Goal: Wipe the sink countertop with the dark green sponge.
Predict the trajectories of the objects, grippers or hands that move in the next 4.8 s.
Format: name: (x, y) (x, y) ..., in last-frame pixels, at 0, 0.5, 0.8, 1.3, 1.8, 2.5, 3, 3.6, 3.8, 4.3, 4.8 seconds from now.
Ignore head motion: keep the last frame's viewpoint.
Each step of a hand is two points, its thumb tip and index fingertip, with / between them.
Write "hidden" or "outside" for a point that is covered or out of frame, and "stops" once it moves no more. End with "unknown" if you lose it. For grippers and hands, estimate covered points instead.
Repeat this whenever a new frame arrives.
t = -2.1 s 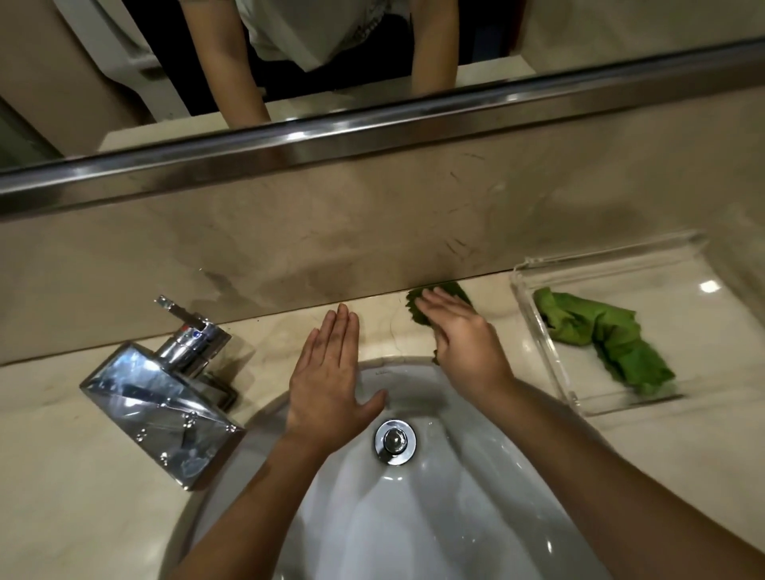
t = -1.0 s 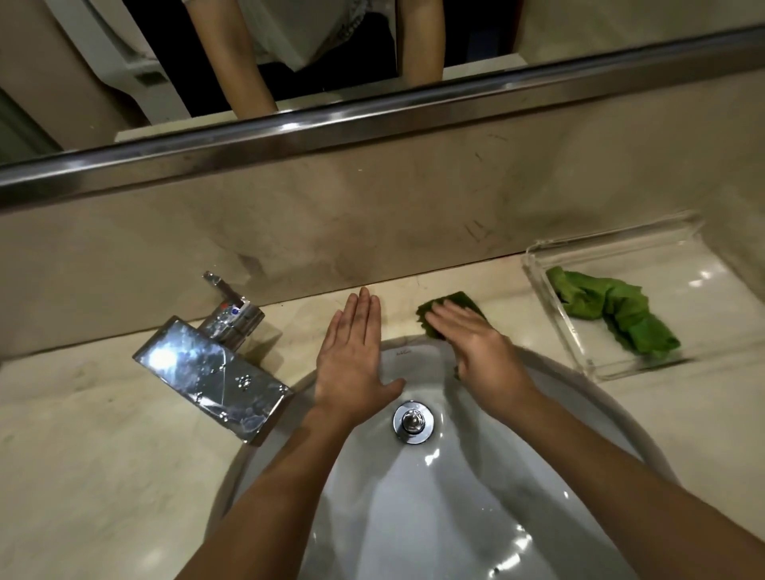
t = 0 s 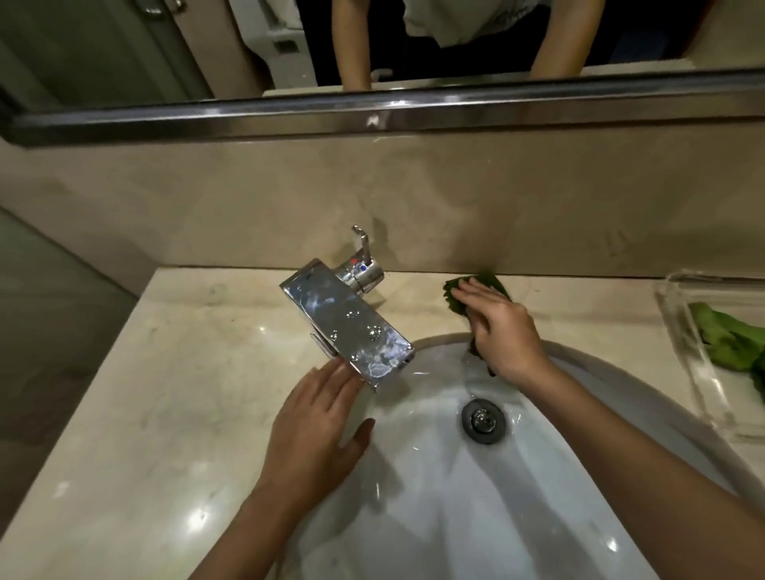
dark green sponge: (473, 295) (417, 311) (415, 291) (401, 401) (308, 404) (234, 418) (230, 501) (333, 541) (399, 567) outside outside
left hand: (369, 417)/(362, 369) (349, 375)/(297, 325) (345, 375)/(295, 324) (347, 377)/(294, 323) (274, 453)/(222, 372) (201, 468)/(193, 416) (161, 463)/(182, 425) (203, 569)/(195, 507) outside/(240, 515) (601, 532)/(582, 461) (714, 346)/(687, 309)
right hand: (472, 313)/(454, 289) (416, 348)/(391, 320) (398, 325)/(379, 298) (402, 365)/(368, 353) (311, 431)/(277, 402) (233, 455)/(228, 412) (261, 538)/(210, 506) (343, 565)/(300, 535) outside/(370, 562) outside outside

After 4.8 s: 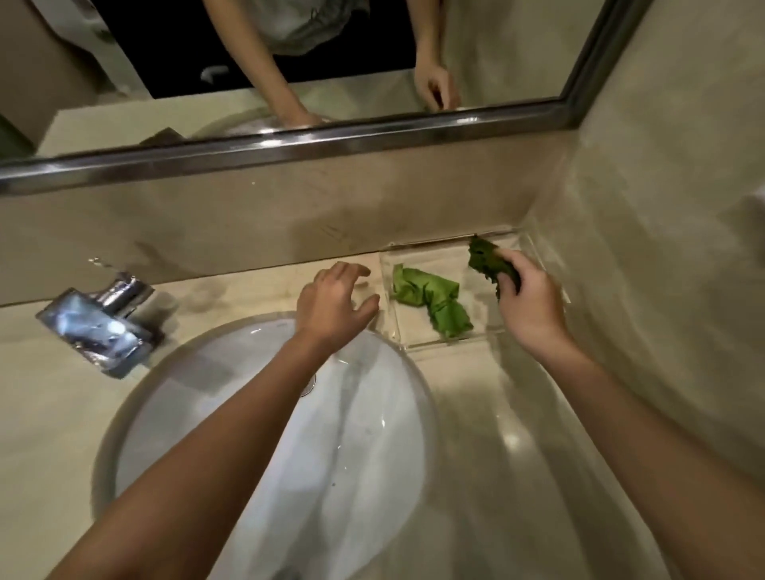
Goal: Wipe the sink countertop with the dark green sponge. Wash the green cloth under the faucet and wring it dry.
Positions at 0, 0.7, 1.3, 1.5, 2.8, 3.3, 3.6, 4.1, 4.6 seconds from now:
dark green sponge: (493, 263) (494, 287) (494, 287) (494, 287) (494, 287) hidden hidden hidden hidden
light green cloth: (433, 297) (420, 289) (366, 301) (289, 363) (241, 336) (229, 375) (208, 395) (210, 395) (214, 401)
chrome faucet lever: (108, 270) (108, 270) (108, 270) (108, 270) (131, 258) stops
left hand: (374, 296)/(366, 274) (352, 303)/(349, 286) (294, 357)/(290, 333) (207, 413)/(207, 388) (131, 255)/(133, 241) (42, 372)/(46, 359) (153, 406)/(153, 376) (174, 374)/(168, 382) (162, 365)/(192, 371)
right hand: (504, 276)/(495, 249) (416, 302)/(424, 264) (356, 312)/(357, 278) (280, 380)/(274, 345) (226, 346)/(225, 315) (204, 384)/(208, 357) (180, 384)/(182, 376) (191, 381)/(197, 377) (210, 370)/(217, 378)

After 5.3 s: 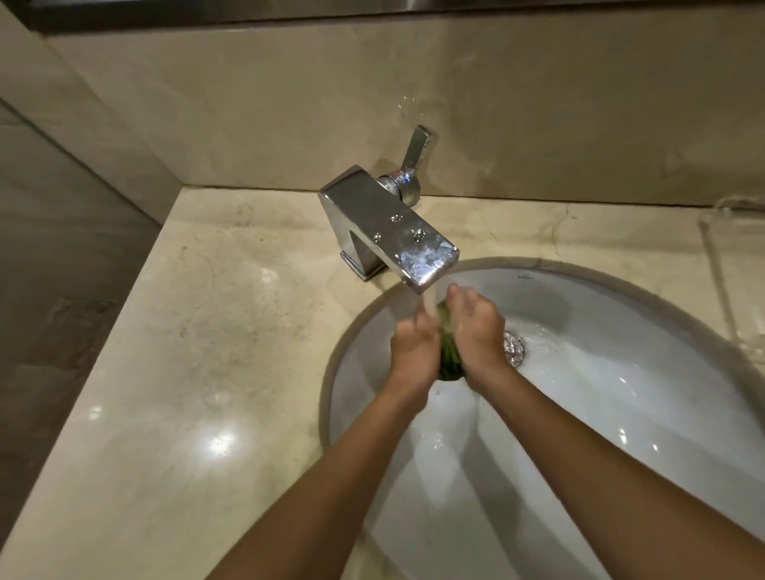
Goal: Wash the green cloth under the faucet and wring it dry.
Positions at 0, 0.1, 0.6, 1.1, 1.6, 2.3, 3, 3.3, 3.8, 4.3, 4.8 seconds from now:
light green cloth: (448, 350) (421, 357) (436, 360) (432, 355) (429, 353) (440, 381) (449, 358) (446, 353) (439, 356) (442, 350) (438, 361)
left hand: (429, 305)/(443, 325) (416, 298)/(424, 314) (429, 322)/(429, 329) (419, 314)/(425, 327) (406, 307)/(435, 315) (424, 319)/(446, 329) (417, 303)/(440, 309) (406, 329)/(421, 336) (393, 296)/(418, 296) (407, 312)/(435, 328) (427, 315)/(447, 328)
right hand: (451, 283)/(441, 309) (434, 299)/(427, 315) (433, 338)/(442, 335) (438, 324)/(429, 321) (412, 342)/(421, 351) (427, 304)/(431, 334) (449, 328)/(439, 324) (445, 319)/(436, 315) (444, 335)/(446, 350) (418, 333)/(447, 354) (436, 303)/(433, 335)

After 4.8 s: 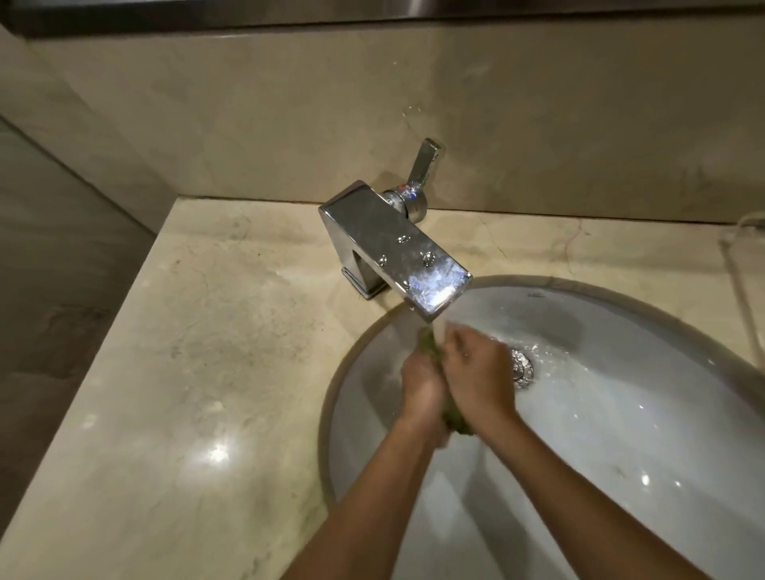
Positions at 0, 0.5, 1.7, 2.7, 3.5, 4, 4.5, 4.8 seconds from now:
light green cloth: (443, 385) (439, 388) (433, 389) (440, 384) (423, 384) (446, 374) (444, 364) (455, 372)
left hand: (431, 334)/(453, 350) (427, 329)/(440, 345) (427, 344)/(448, 355) (426, 357)/(458, 368) (419, 336)/(439, 346) (406, 319)/(442, 333) (408, 335)/(436, 344) (427, 339)/(464, 349)
right hand: (442, 323)/(439, 357) (436, 318)/(445, 356) (421, 322)/(431, 353) (430, 363)/(456, 368) (416, 347)/(423, 368) (454, 339)/(454, 357) (436, 357)/(447, 340) (464, 299)/(455, 337)

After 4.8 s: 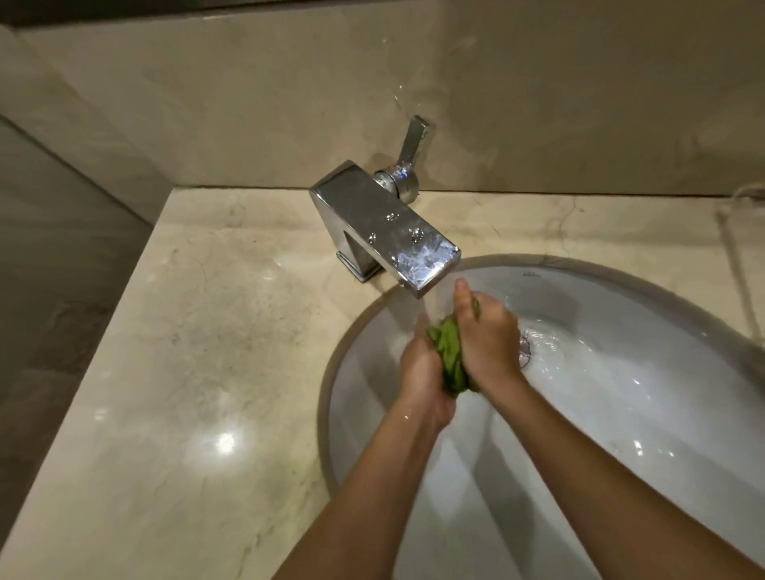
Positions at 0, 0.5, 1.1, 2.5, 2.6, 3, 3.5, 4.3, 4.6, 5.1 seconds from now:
light green cloth: (452, 352) (438, 361) (444, 348) (449, 359) (442, 364) (466, 349) (432, 363) (433, 337) stops
left hand: (424, 320)/(460, 329) (426, 321)/(445, 333) (416, 297)/(434, 318) (400, 299)/(431, 314) (416, 312)/(453, 325) (448, 319)/(475, 325) (416, 307)/(440, 325) (438, 325)/(430, 307) (442, 327)/(433, 306) (438, 331)/(427, 306)
right hand: (459, 279)/(452, 317) (444, 294)/(445, 330) (428, 349)/(440, 345) (440, 323)/(451, 325) (420, 327)/(435, 331) (462, 266)/(455, 291) (435, 324)/(428, 341) (438, 160)/(420, 155) (419, 130)/(405, 126) (448, 113)/(403, 118)

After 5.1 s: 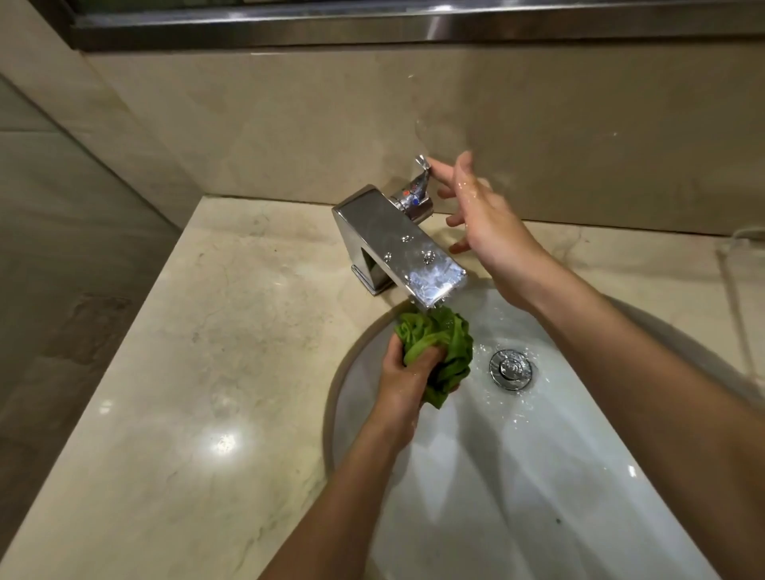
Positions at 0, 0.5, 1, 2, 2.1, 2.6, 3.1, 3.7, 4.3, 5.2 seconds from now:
light green cloth: (438, 350) (478, 380) (510, 383) (549, 363) (549, 364) (534, 381) (528, 397) (559, 402) (533, 387) (522, 397)
left hand: (443, 347)/(434, 323) (453, 343)/(466, 343) (478, 346)/(491, 342) (521, 421)/(491, 341) (504, 400)/(500, 365) (482, 314)/(494, 333) (477, 352)/(468, 350) (521, 410)/(519, 388) (535, 432)/(512, 398) (510, 392)/(494, 374)
right hand: (463, 150)/(423, 150) (466, 387)/(474, 348) (526, 414)/(541, 384) (574, 343)/(561, 320) (578, 342)/(566, 321) (575, 384)/(574, 385) (569, 379)/(544, 358) (597, 396)/(568, 394) (551, 397)/(563, 385) (539, 415)/(554, 408)

